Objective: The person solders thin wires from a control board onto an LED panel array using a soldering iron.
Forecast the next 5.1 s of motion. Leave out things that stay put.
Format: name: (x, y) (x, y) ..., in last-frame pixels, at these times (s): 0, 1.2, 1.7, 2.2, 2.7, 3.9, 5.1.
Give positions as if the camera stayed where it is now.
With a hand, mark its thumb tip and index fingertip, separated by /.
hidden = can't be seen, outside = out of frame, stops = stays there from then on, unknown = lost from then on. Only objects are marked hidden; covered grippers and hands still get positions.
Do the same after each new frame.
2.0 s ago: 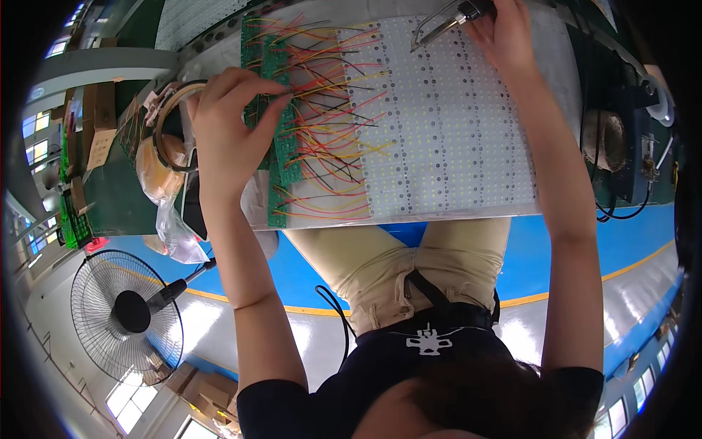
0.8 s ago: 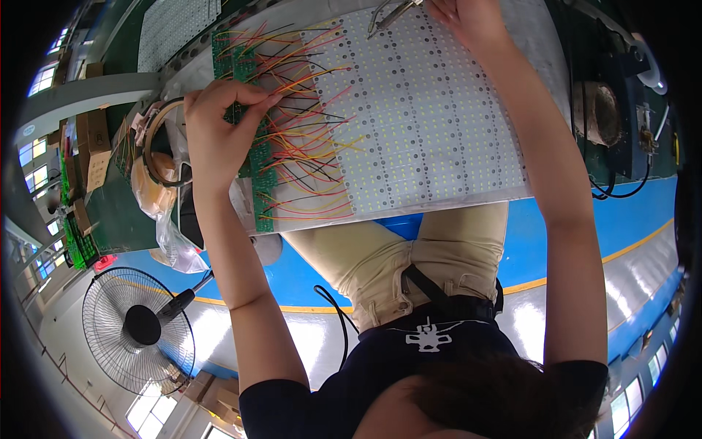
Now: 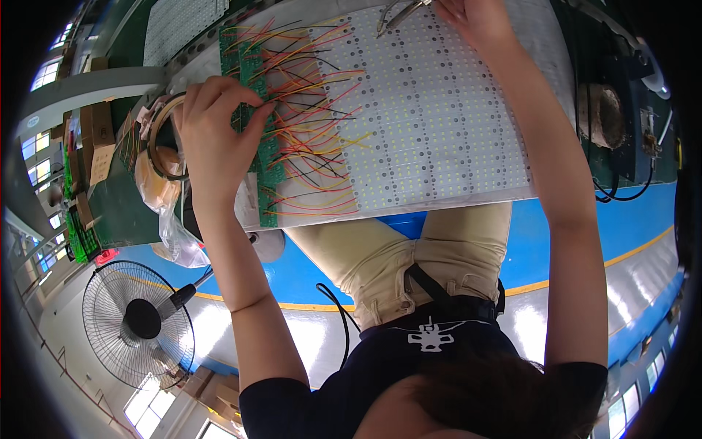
soldering iron: (412, 7) (398, 12) (398, 11) (395, 11) hidden (396, 13) (370, 21)
green circuit board strip with wires: (263, 123) (254, 88) (254, 82) (252, 84) (251, 81) (263, 154) (289, 162)
left hand: (263, 107)/(252, 101) (257, 104)/(256, 99) (256, 102)/(255, 95) (253, 106)/(252, 101) (265, 98)/(266, 94) (309, 57)/(303, 57) (319, 51)/(326, 49)

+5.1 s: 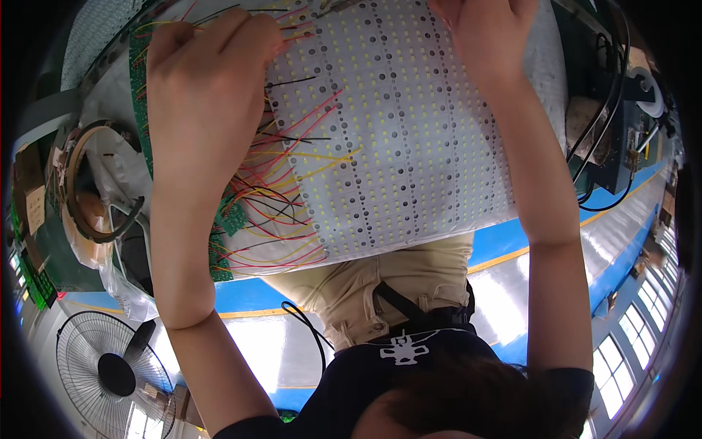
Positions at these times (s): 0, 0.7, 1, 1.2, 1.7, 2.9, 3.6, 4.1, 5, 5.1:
soldering iron: (335, 4) (335, 11) (336, 12) (341, 11) outside outside outside outside (365, 7) (365, 8)
left hand: (260, 47)/(269, 45) (259, 47)/(265, 43) (260, 47)/(265, 46) (264, 44)/(268, 43) (269, 47)/(271, 47) (272, 45)/(270, 47) (272, 49)/(277, 51) (279, 51)/(276, 54) unknown

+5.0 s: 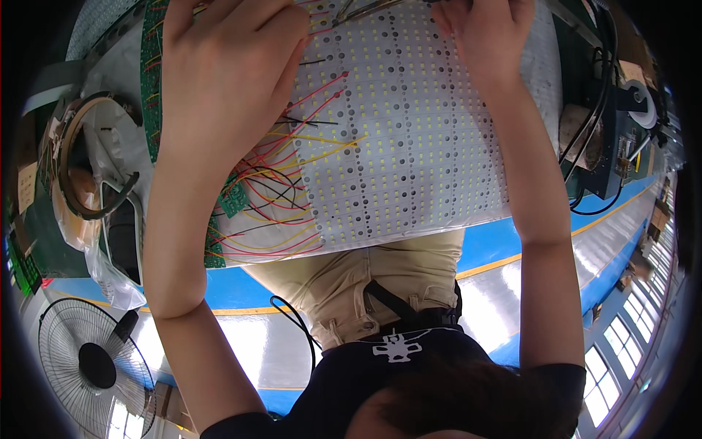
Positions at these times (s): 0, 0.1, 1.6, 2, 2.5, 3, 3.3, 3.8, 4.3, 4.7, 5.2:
soldering iron: (378, 5) (378, 6) (376, 7) (376, 7) (385, 6) outside outside outside outside outside outside
green circuit board strip with wires: (232, 197) (232, 197) hidden (232, 197) (233, 197) (208, 131) (193, 115) (170, 68) (176, 95) (175, 98) (178, 102)

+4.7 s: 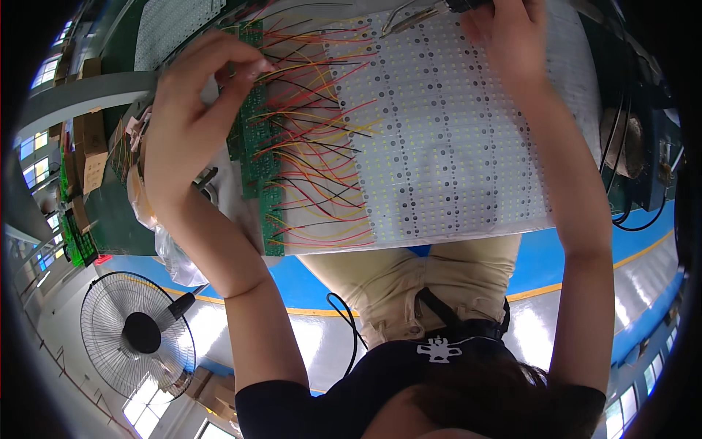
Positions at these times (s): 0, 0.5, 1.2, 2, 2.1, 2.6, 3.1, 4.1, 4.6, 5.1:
soldering iron: (442, 7) (441, 11) (426, 15) (470, 17) (467, 20) (462, 21) stops
green circuit board strip with wires: (256, 108) (257, 111) (262, 102) (271, 163) (273, 164) (282, 165) stops
left hand: (260, 85)/(264, 71) (275, 120)/(276, 104) (306, 105)/(304, 92) (332, 75)/(330, 65) (331, 74)/(329, 66) (337, 68)/(329, 62) stops
right hand: outside outside outside outside/(507, 7) outside/(504, 9) outside/(499, 8) outside/(498, 7) outside/(502, 13) outside/(503, 15) outside/(512, 14)

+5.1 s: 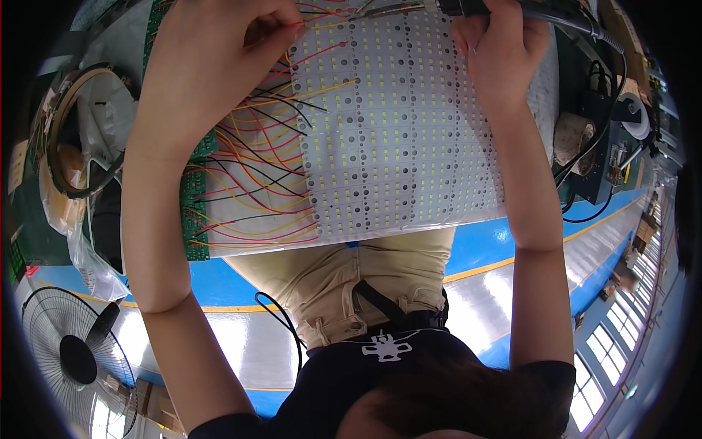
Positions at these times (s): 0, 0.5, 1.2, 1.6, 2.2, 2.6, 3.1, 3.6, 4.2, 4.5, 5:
soldering iron: (438, 5) (436, 6) (452, 4) (451, 5) (443, 8) (442, 8) (435, 10) (435, 9) (435, 10) (438, 10) (452, 8)
green circuit board strip with wires: (206, 146) (206, 146) (206, 147) (203, 148) (203, 151) (204, 150) (206, 153) (208, 153) (209, 152) (210, 150) (196, 100)
left hand: (289, 31)/(283, 21) (288, 31)/(281, 22) (281, 36)/(280, 22) (281, 48)/(295, 26) (285, 46)/(293, 33) (282, 44)/(288, 33) (282, 44)/(288, 33) (281, 47)/(288, 35) (282, 45)/(292, 32) (285, 44)/(291, 32) (241, 20)/(260, 1)

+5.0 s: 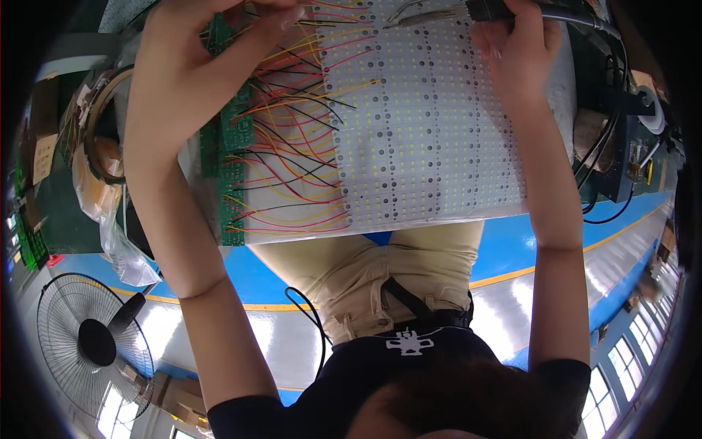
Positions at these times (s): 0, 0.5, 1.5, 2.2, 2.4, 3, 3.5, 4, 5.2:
soldering iron: (467, 12) (454, 19) (442, 21) (429, 21) (427, 21) (418, 22) (416, 24) (413, 26) (406, 29)
green circuit board strip with wires: (238, 97) (236, 149) (248, 88) outside outside hidden hidden hidden hidden
left hand: (277, 27)/(292, 10) (316, 73)/(306, 67) (298, 88)/(298, 77) (319, 91)/(314, 80) (312, 62)/(309, 52) (318, 54)/(321, 48) stops
right hand: outside/(515, 13) outside/(497, 10) outside/(500, 11) outside/(497, 11) outside/(494, 9) stops

